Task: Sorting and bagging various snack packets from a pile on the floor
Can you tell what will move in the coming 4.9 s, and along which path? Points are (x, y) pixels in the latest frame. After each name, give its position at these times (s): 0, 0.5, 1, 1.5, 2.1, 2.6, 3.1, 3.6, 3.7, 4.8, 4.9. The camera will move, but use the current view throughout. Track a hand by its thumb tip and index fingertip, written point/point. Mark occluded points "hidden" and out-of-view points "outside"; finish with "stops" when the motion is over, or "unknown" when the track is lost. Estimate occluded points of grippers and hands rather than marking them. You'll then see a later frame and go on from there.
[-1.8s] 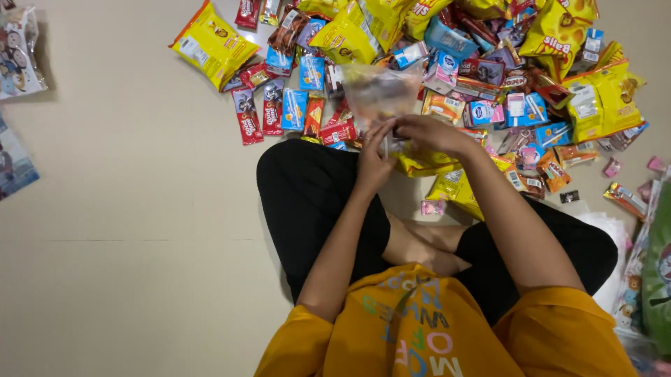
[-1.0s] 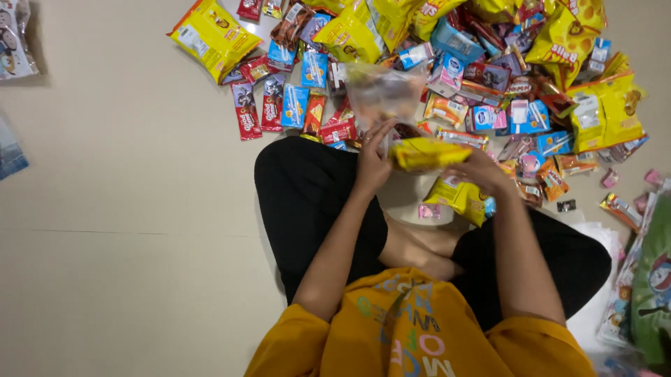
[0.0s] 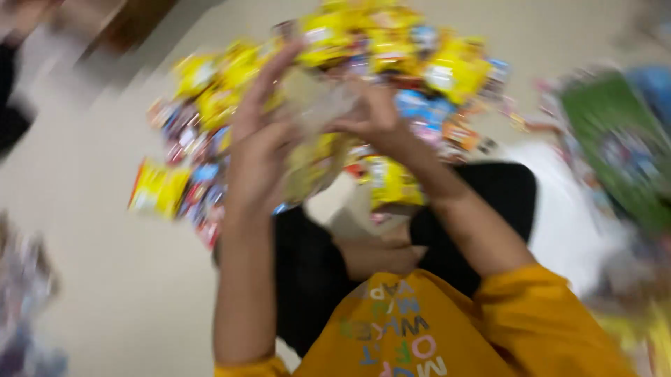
clear plastic bag: (312, 126) (610, 136) hidden hidden hidden hidden hidden hidden hidden hidden hidden
yellow Chiki Balls packet: (312, 162) (598, 154) hidden hidden hidden hidden hidden hidden hidden hidden hidden
clear plastic bag: hidden hidden hidden hidden hidden hidden (547, 162) (555, 75) (556, 74) (338, 148) (313, 159)
left hand: (298, 141)/(298, 53) (269, 167)/(265, 159) (276, 192)/(272, 182) (277, 201)/(273, 190) (276, 200)/(274, 191) (280, 198)/(278, 186) (282, 199)/(281, 188) (333, 168)/(341, 152) (355, 159)/(363, 142) (315, 188)/(324, 170) (303, 201)/(304, 187)
right hand: (328, 129)/(330, 79) (649, 128)/outside outside (529, 143)/(542, 124) (528, 173)/(549, 154) (503, 171)/(518, 148) (562, 142)/(567, 135) (568, 96)/(594, 78) (556, 101)/(588, 82) (380, 130)/(357, 123) (362, 169)/(324, 158)

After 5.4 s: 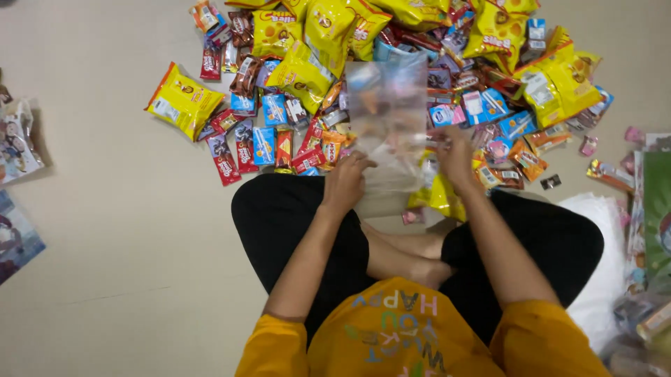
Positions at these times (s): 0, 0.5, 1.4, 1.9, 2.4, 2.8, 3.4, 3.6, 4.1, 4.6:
clear plastic bag: (388, 124) (389, 112) (382, 136) (385, 134) (386, 136) (386, 135) (384, 134) (383, 135) (384, 139) (380, 133)
blue and pink milk carton: (447, 114) (450, 116) (382, 174) (387, 177) (385, 177) stops
long orange wafer bar: (439, 139) (439, 139) (439, 139) (437, 141) (436, 142) (439, 136) (376, 162) (384, 160) (385, 161) (375, 158)
small orange snack packet: (486, 172) (486, 172) (486, 172) (486, 172) (486, 172) (486, 172) (486, 172) (487, 167) (490, 152) (389, 149)
left hand: (363, 177)/(375, 168) (358, 169)/(377, 150) (362, 184)/(375, 160) (361, 181)/(374, 152) (360, 183)/(374, 151) (363, 182)/(374, 148) (361, 184)/(374, 149) (360, 183)/(374, 148) (362, 183)/(373, 149) (363, 177)/(368, 141)
right hand: (437, 149)/(428, 132) (450, 126)/(443, 106) (383, 191)/(373, 160) (411, 144)/(409, 140) (437, 147)/(437, 134) (432, 132)/(436, 135) (397, 170)/(378, 161) (468, 148)/(460, 132) (490, 162)/(500, 152) (391, 156)/(386, 150)

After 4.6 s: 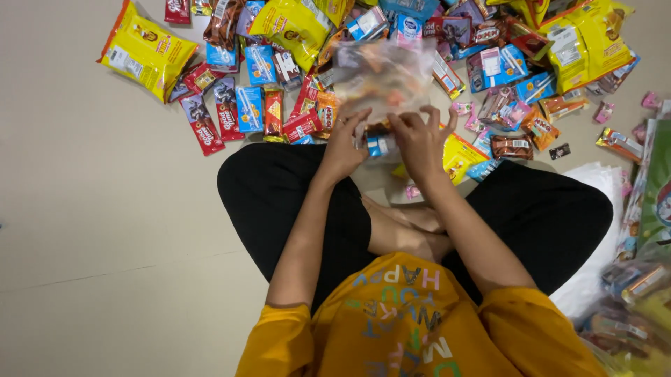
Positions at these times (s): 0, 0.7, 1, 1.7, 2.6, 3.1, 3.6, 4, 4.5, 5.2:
clear plastic bag: (384, 99) (375, 90) (377, 90) (376, 85) (371, 91) stops
small orange snack packet: (394, 118) (392, 116) (392, 115) (390, 114) (383, 112) (380, 111) (381, 110) (381, 107) (382, 107) hidden
red cookie packet: (449, 29) (449, 29) (449, 29) (443, 38) (382, 124) (377, 128) (381, 125) (382, 122) (382, 122) hidden
yellow Chiki Balls packet: (522, 8) (522, 8) (522, 8) (522, 8) (522, 8) (522, 8) (522, 8) outside outside (394, 117)
left hand: (364, 150)/(369, 109) (360, 142)/(371, 105) (359, 142)/(369, 106) (357, 140)/(369, 103) (369, 147)/(365, 106) (358, 142)/(362, 100) (355, 141)/(364, 99) (359, 140)/(363, 97) (356, 139)/(363, 98) (360, 147)/(365, 104)
right hand: (396, 126)/(391, 120) (483, 119)/(467, 111) (493, 100)/(479, 94) (460, 47)/(477, 19) (398, 122)/(395, 124) (460, 78)/(447, 67) (503, 32)/(499, 21) outside outside (402, 135)/(410, 107)

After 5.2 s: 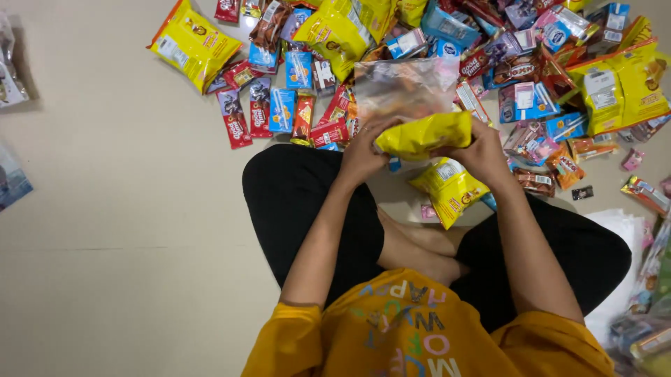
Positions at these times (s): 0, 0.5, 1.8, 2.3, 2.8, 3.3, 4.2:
clear plastic bag: (405, 105) (378, 105) (398, 99) (393, 101) (388, 100) (384, 101) (517, 97)
yellow Chiki Balls packet: (425, 136) (397, 145) (397, 131) (400, 130) (390, 143) (406, 133) (474, 132)
small black candy: (582, 193) (582, 193) hidden (566, 126) hidden hidden hidden
left hand: (386, 160)/(397, 119) (383, 157)/(397, 114) (369, 147)/(371, 104) (371, 145)/(373, 102) (372, 140)/(374, 100) (368, 138)/(374, 97) (411, 111)/outside
right hand: (430, 155)/(442, 128) (398, 158)/(402, 129) (567, 182)/(605, 187) (562, 121)/(571, 111) (378, 124)/(373, 120) (428, 103)/(426, 89) (617, 78)/(631, 89)

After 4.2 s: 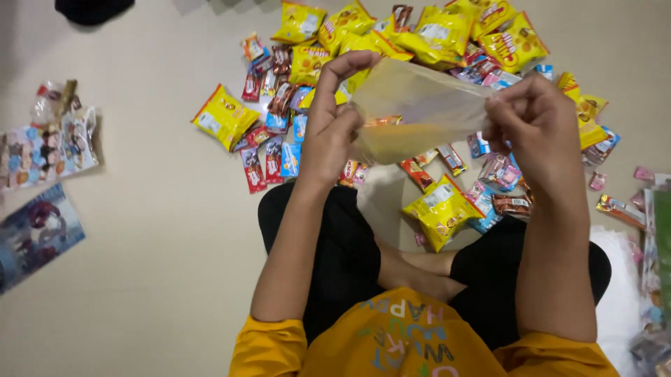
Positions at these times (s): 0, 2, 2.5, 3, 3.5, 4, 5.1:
clear plastic bag: hidden hidden hidden hidden (601, 253) outside (525, 202)
right hand: (488, 100)/(496, 105) (628, 255)/(657, 253) (572, 256)/(604, 244) (584, 263)/(585, 254) (624, 263)/(629, 263) outside (547, 211)/(604, 192)

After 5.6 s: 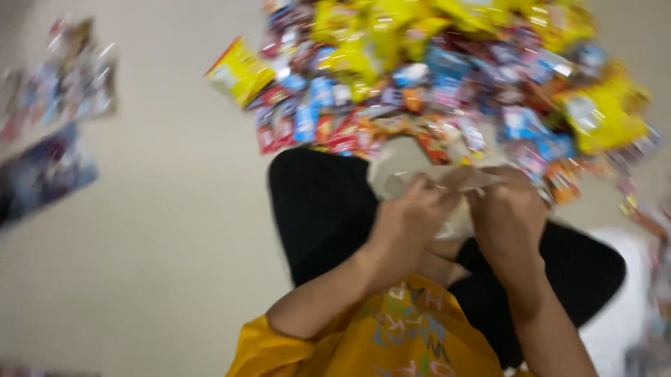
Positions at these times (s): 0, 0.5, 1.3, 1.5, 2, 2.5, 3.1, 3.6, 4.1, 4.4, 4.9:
clear plastic bag: (440, 188) (442, 83) (414, 106) (418, 105) (421, 118) (410, 128) stops
blue and pink milk carton: (521, 123) (523, 124) (525, 127) (525, 129) (407, 149) (406, 148) (405, 142) (407, 141) (403, 140) (399, 138) (398, 137)
long orange wafer bar: (475, 137) (475, 137) (475, 137) (475, 137) (475, 137) (475, 137) (472, 136) (459, 146) (414, 145) stops
left hand: (452, 243)/(469, 191) (418, 184)/(425, 176) (391, 150)/(397, 140) (388, 151)/(399, 138) (390, 169)/(402, 150) (386, 161)/(404, 136) (387, 162)/(408, 131) stops
right hand: (476, 188)/(490, 181) (454, 182)/(461, 166) (497, 147)/(525, 126) (509, 140)/(528, 131) (416, 168)/(417, 144) (426, 154)/(430, 145) (467, 159)/(484, 138) (447, 147)/(451, 145) (441, 134)/(436, 134) (480, 95)/(503, 58) (464, 111)/(487, 77)

